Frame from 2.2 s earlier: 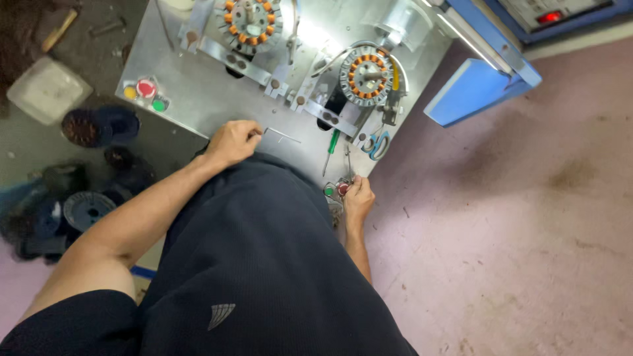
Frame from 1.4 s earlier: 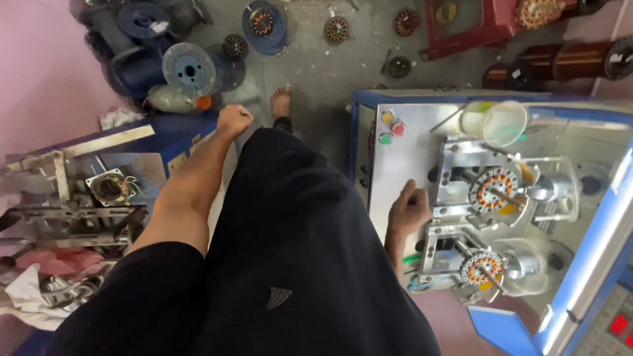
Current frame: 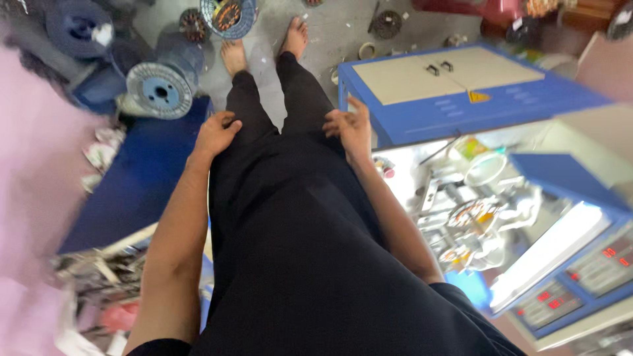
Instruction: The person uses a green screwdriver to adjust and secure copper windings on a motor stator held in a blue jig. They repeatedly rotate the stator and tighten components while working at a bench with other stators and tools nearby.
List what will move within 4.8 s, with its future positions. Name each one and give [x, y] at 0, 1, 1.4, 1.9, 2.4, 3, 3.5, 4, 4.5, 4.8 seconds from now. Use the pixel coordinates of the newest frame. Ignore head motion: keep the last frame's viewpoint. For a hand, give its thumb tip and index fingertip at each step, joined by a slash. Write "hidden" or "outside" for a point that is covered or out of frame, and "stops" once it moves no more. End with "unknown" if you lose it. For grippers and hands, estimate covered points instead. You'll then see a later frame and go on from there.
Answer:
blue plastic spool jig: [228, 14] [228, 14] [131, 99] [262, 141] [402, 270] [443, 280] [432, 270] stops
copper-wound stator with shaft: [226, 15] [226, 15] [137, 121] [265, 173] [426, 307] [470, 316] [477, 318] [473, 311] [466, 320] [469, 319]
green screwdriver: [397, 283] [397, 283] [397, 283] [397, 283] [397, 283] [397, 283] [435, 285] [466, 342] outside outside
left hand: [240, 121]/[232, 111] [113, 85]/[102, 83] [88, 94]/[54, 88] [246, 147]/[222, 133] [405, 274]/[409, 243] [462, 291]/[463, 266] [445, 324]/[491, 317] [441, 311]/[499, 315] [452, 296]/[485, 304] [464, 305]/[491, 310]
right hand: [335, 110]/[347, 93] [210, 131]/[206, 120] [152, 119]/[164, 89] [262, 159]/[273, 131] [404, 278]/[415, 266] [452, 297]/[463, 290] [426, 281]/[432, 287] [459, 331]/[466, 347] outside [464, 354]/outside

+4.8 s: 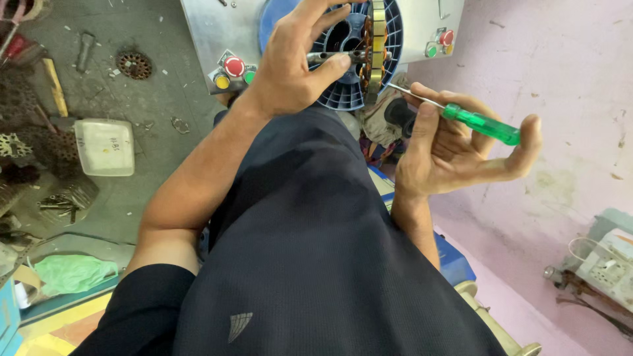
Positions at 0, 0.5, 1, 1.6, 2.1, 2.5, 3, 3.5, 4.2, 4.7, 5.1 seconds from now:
copper-wound stator with shaft: [376, 51] [363, 64] [363, 66] [365, 66] [360, 71] [375, 32] [387, 25] stops
green screwdriver: [460, 116] [399, 128] [377, 133] [446, 100] [404, 88] [514, 217] [559, 127] outside outside outside [359, 48]
thin metal hex key: [381, 22] [381, 22] [381, 22] [381, 22] [381, 22] [381, 22] [381, 22] [381, 22] [381, 22] [381, 22] [368, 33]
left hand: [346, 55]/outside [353, 63]/[369, 29] [361, 65]/[369, 38] [359, 68]/[369, 39] [356, 74]/[368, 37] outside outside outside outside outside outside/[318, 4]
right hand: [433, 100]/[536, 124] [385, 100]/[441, 135] [368, 106]/[386, 147] [411, 77]/[501, 88] [391, 70]/[449, 65] [539, 130]/[627, 101] outside outside outside outside [378, 34]/[383, 29]

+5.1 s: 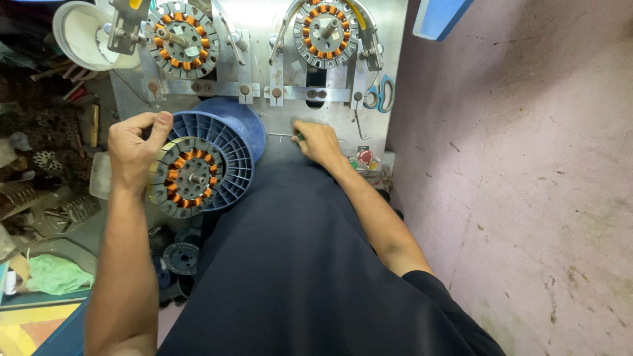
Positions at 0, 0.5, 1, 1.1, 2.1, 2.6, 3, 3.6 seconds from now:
green screwdriver: [299, 136] [336, 136] [183, 162] [153, 161] [65, 307] outside [24, 241] [122, 192]
thin metal hex key: [283, 134] [322, 116] stops
left hand: [168, 109]/[164, 130] [162, 102]/[165, 110] outside outside [54, 315]/[37, 311] [6, 284]/outside [41, 252]/[38, 231] [115, 208]/[125, 185]
right hand: [292, 137]/[297, 133] [329, 135]/[333, 125] [171, 164]/[174, 156] [140, 163]/[144, 153] [79, 298]/[69, 297] outside [42, 270]/[27, 252] [352, 156]/[363, 165]

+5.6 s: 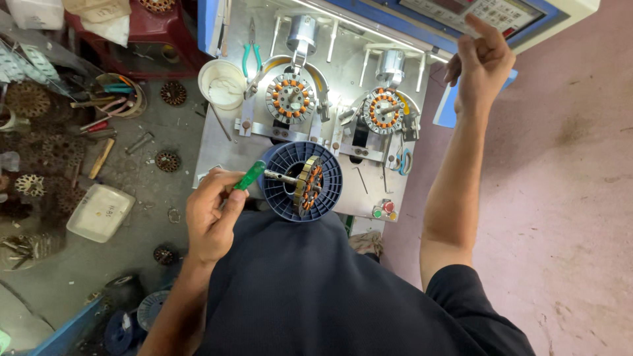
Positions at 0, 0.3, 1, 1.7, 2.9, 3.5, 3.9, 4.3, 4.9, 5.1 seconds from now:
copper-wound stator with shaft: [309, 185] [309, 185] [309, 185] [309, 185] [293, 200] [297, 200] [293, 198] [291, 192] stops
green screwdriver: [247, 179] [250, 174] [247, 166] [270, 190] [303, 194] [313, 186] [290, 191] [311, 210] [290, 217] [303, 201]
small orange cup: hidden hidden [355, 71] [327, 175] hidden hidden hidden hidden [327, 171] [327, 171]
left hand: [245, 189]/[248, 177] [258, 189]/[253, 178] [242, 173]/[248, 164] [263, 191]/[259, 180] [271, 193]/[280, 175] [271, 192]/[278, 175] [272, 190]/[280, 173] [266, 219]/[288, 163] [279, 205]/[293, 162] [281, 206]/[294, 164]

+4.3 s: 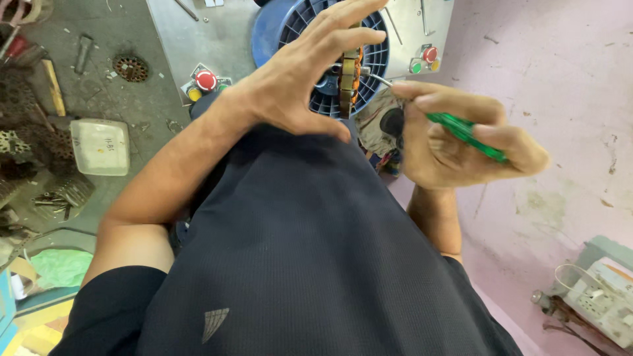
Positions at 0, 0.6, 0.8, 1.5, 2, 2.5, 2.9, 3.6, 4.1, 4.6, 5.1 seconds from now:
copper-wound stator with shaft: [349, 75] [350, 74] [350, 72] [350, 61] [354, 58] [358, 61] [358, 61] [358, 61] [352, 83] stops
green screwdriver: [447, 123] [402, 134] [419, 106] hidden hidden [403, 48] [431, 151] [402, 142] [397, 133] [385, 133] [410, 105]
small white insulation piece: hidden hidden hidden hidden hidden hidden [392, 117] [366, 107] [363, 94] stops
left hand: [346, 133]/[376, 44] [350, 104]/[378, 38] [352, 105]/[379, 41] [346, 52]/outside [363, 45]/outside [362, 56]/[380, 33] [392, 122]/[393, 103] [352, 109]/[350, 97] [337, 91]/[370, 60] [345, 90]/[367, 67] [342, 95]/[366, 63]
right hand: [407, 100]/[468, 119] [383, 107]/[428, 141] [390, 94]/[444, 112] [383, 37]/[386, 25] [373, 36]/[379, 32] [393, 33]/[396, 30] [385, 112]/[413, 111] [371, 106]/[379, 102] [364, 100]/[375, 94] [361, 99]/[364, 96] [362, 99]/[366, 88]

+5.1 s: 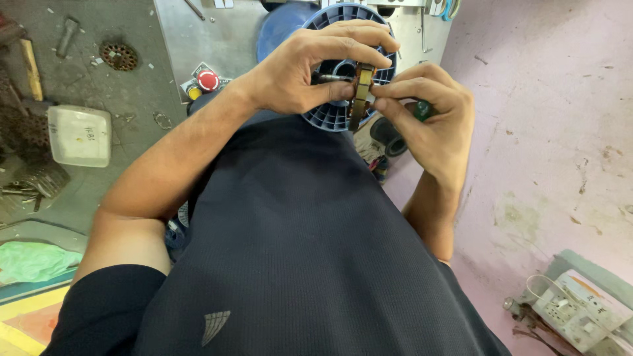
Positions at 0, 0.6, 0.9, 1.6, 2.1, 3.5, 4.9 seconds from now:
copper-wound stator with shaft: [362, 89] [367, 82] [368, 81] [365, 81] [360, 85] [358, 89] [367, 73]
green screwdriver: [421, 111] [423, 89] [417, 96] [422, 151] [373, 159] [446, 95] hidden
left hand: [355, 95]/[384, 65] [359, 95]/[381, 68] [354, 95]/[379, 62] [357, 107]/[388, 53] [360, 95]/[376, 69] [359, 92]/[377, 72] [366, 64]/[403, 10]
right hand: [374, 101]/[380, 91] [375, 91]/[385, 76] [384, 87]/[403, 60] [400, 129]/[467, 154] [358, 135]/[375, 190] [415, 77]/[486, 77] [370, 52]/[379, 52]

